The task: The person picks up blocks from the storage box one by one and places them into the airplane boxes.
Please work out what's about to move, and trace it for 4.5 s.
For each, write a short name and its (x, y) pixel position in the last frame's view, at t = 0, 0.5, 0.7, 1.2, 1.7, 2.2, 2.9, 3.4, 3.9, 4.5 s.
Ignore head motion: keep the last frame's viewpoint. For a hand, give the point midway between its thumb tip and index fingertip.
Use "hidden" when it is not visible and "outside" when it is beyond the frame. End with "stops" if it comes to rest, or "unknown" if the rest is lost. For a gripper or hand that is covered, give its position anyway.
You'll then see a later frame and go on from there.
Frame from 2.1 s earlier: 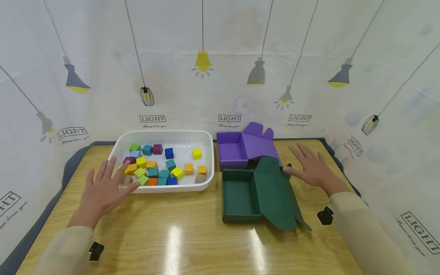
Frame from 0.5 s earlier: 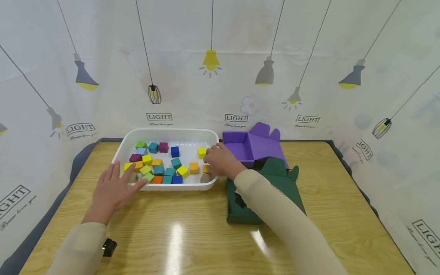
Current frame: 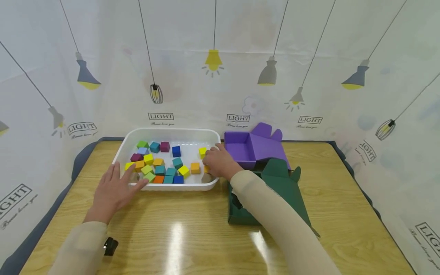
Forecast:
orange block: (207, 169) (206, 168) (206, 167) (209, 154) (226, 145) (235, 143) (229, 144) stops
right hand: (209, 167) (210, 166) (209, 166) (211, 154) (226, 147) (235, 146) (232, 144) (232, 145) (233, 143) (218, 139)

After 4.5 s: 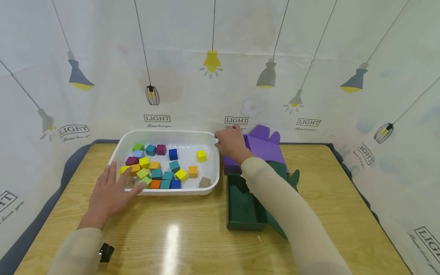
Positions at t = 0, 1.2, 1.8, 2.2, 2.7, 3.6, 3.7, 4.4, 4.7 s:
yellow block: (201, 156) (200, 156) (201, 158) (201, 154) (211, 146) (236, 141) (235, 142) (233, 149) (232, 148)
right hand: (216, 141) (203, 155) (206, 155) (206, 152) (214, 145) (238, 141) (238, 142) (238, 148) (237, 147)

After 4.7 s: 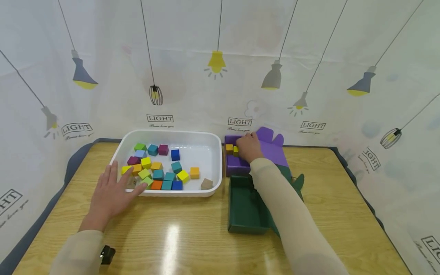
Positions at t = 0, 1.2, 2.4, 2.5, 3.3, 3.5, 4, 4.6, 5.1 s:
yellow block: (236, 150) (241, 162) stops
plain wooden block: (207, 184) (207, 184) (207, 184) (207, 184) (207, 184) (206, 184) (204, 181) (205, 170) (239, 151)
purple cardboard box: (252, 155) (255, 155) (257, 165) stops
right hand: (240, 148) (245, 153) (240, 157) (233, 158) (208, 180) (209, 181) (206, 178) (210, 168) (240, 153)

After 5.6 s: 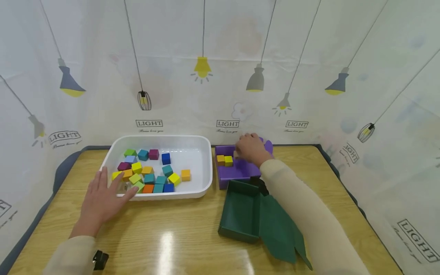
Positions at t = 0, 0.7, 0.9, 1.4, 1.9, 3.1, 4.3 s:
orange block: (186, 175) (186, 175) (186, 175) (186, 175) (186, 175) (184, 175) (197, 159)
right hand: (238, 153) (236, 157) (236, 157) (234, 157) (232, 155) (188, 171) (200, 159)

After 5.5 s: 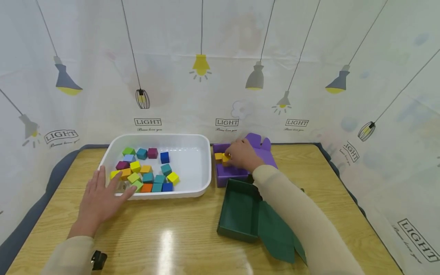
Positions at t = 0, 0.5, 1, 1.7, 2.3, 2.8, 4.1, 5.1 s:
yellow block: (173, 178) (173, 178) (173, 178) (173, 178) (173, 178) (173, 178) (184, 169) (230, 155)
right hand: (225, 159) (221, 161) (221, 160) (215, 154) (183, 170) (175, 175) (187, 167) (231, 155)

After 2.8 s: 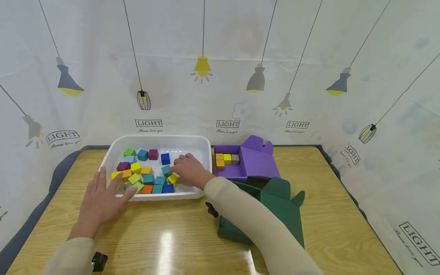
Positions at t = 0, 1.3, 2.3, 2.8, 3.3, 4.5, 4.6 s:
yellow block: (173, 179) (185, 170) (231, 156) (228, 162) (227, 163) hidden hidden
right hand: (175, 176) (188, 168) (232, 156) (229, 161) (228, 162) (212, 158) (205, 160)

